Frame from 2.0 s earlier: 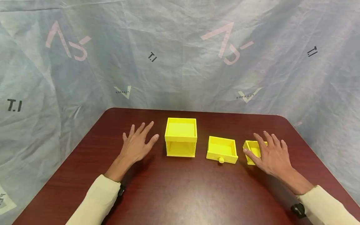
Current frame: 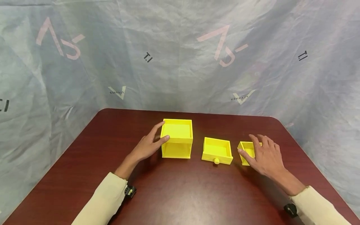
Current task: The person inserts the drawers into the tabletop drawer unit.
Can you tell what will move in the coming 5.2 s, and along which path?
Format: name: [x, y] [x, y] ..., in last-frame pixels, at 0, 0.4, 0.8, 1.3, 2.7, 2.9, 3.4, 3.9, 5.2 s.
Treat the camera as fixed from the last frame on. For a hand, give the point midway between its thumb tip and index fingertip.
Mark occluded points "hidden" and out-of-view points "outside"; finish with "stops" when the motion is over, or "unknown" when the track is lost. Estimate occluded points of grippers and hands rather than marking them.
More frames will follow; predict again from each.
right hand: [246, 144] [243, 144] [242, 144] [240, 149] [229, 166] [226, 168] [224, 168] [221, 165] [219, 159]

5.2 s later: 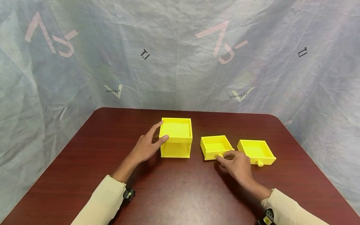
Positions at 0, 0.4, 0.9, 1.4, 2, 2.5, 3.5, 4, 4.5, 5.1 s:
yellow plastic drawer with knob: [217, 148] [219, 146] [221, 146] [220, 147] [221, 148] [222, 148] [219, 152] [217, 155] [216, 158] [214, 159]
right hand: [219, 159] [219, 157] [220, 157] [221, 157] [221, 159] [221, 161] [219, 166] [217, 168] [216, 172] [215, 173]

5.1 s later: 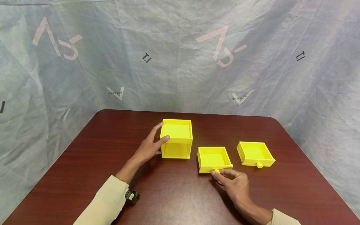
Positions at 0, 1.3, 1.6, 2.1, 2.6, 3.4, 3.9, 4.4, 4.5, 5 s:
yellow plastic drawer with knob: [214, 160] [209, 165] [207, 166] [204, 168] [199, 169] [193, 169] [189, 169] [186, 169] [186, 168] [183, 167]
right hand: [215, 174] [211, 180] [209, 182] [206, 183] [201, 184] [194, 184] [191, 184] [187, 184] [187, 183] [183, 181]

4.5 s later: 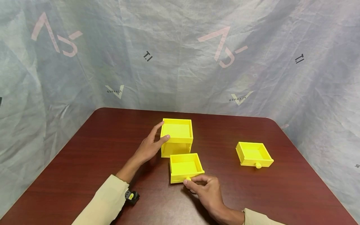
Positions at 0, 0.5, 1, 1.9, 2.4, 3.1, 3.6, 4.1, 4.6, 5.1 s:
yellow plastic drawer with knob: [186, 168] [183, 166] [182, 163] [178, 162] [175, 161] [177, 161] [177, 160] stops
right hand: [187, 183] [184, 181] [182, 178] [176, 177] [174, 175] [175, 175] [174, 174] [175, 174] [176, 173] [176, 170]

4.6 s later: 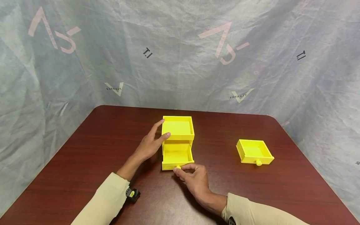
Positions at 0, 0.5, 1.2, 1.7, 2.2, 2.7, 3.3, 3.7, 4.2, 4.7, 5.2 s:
yellow plastic drawer with knob: [178, 156] [178, 155] [178, 153] [177, 151] [177, 150] [177, 148] [177, 146] stops
right hand: [176, 171] [177, 168] [176, 167] [176, 165] [176, 163] [175, 161] [176, 157] [176, 157] [176, 155] stops

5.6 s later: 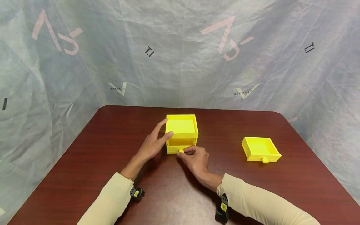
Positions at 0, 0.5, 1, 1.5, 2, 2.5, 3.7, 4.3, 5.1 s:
right hand: [180, 153] [181, 153] [186, 155] [191, 154] [195, 156] [203, 157] [227, 158] [237, 156] [250, 157]

